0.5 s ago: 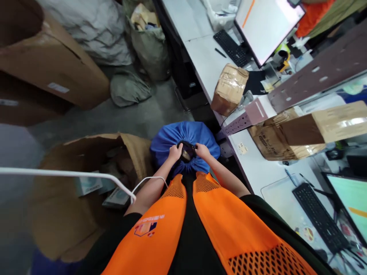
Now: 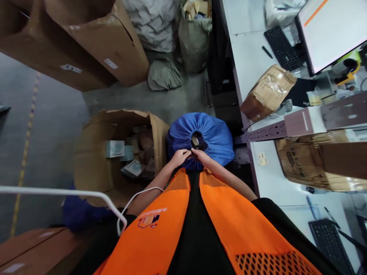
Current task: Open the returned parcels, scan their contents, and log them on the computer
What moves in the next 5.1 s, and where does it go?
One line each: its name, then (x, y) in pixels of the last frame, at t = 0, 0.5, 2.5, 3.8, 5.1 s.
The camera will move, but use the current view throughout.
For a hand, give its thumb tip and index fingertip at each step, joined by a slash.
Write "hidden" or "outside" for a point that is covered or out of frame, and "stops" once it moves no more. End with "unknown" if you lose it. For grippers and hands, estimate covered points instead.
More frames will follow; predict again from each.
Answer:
left hand: (190, 150)/(189, 155) (182, 146)/(175, 153) (199, 145)/(197, 146) (165, 138)/(164, 147) unknown
right hand: (191, 148)/(190, 154) (214, 155)/(219, 162) (209, 134)/(208, 131) (221, 133)/(220, 141) (236, 148)/(238, 146)

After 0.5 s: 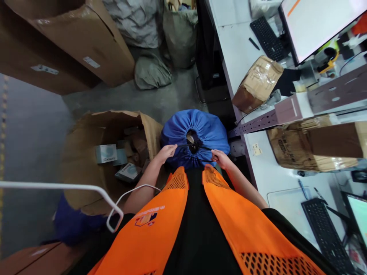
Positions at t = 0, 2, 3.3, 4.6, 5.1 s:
left hand: (177, 143)/(170, 151) (194, 140)/(193, 142) (158, 136)/(159, 146) unknown
right hand: (211, 148)/(216, 155) (204, 128)/(202, 125) (216, 126)/(215, 135) (231, 140)/(233, 138) (193, 150)/(196, 152)

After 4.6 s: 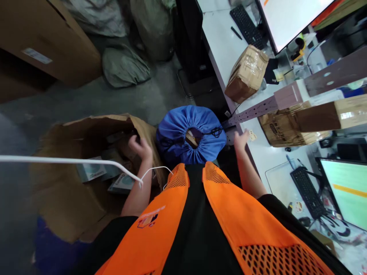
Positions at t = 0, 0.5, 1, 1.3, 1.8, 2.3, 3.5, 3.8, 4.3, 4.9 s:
blue drawstring sack: (191, 135) (191, 136) (191, 137) (192, 136) (195, 137) (195, 137) (195, 129) (191, 130) (191, 133) (193, 132)
right hand: (235, 131)/(235, 128) (197, 146)/(200, 148) (209, 148)/(213, 151) (207, 151)/(211, 153) (208, 137)/(208, 138) (205, 132)/(206, 131) (218, 108)/(217, 107) (198, 141)/(193, 136) (206, 148)/(209, 149) (218, 153)/(220, 154)

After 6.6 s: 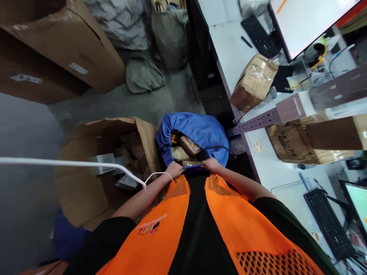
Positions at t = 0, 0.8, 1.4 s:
left hand: (186, 168)/(182, 167) (172, 169)/(171, 170) (172, 149)/(171, 143)
right hand: (202, 166)/(205, 165) (197, 149)/(201, 147) (213, 154)/(215, 155)

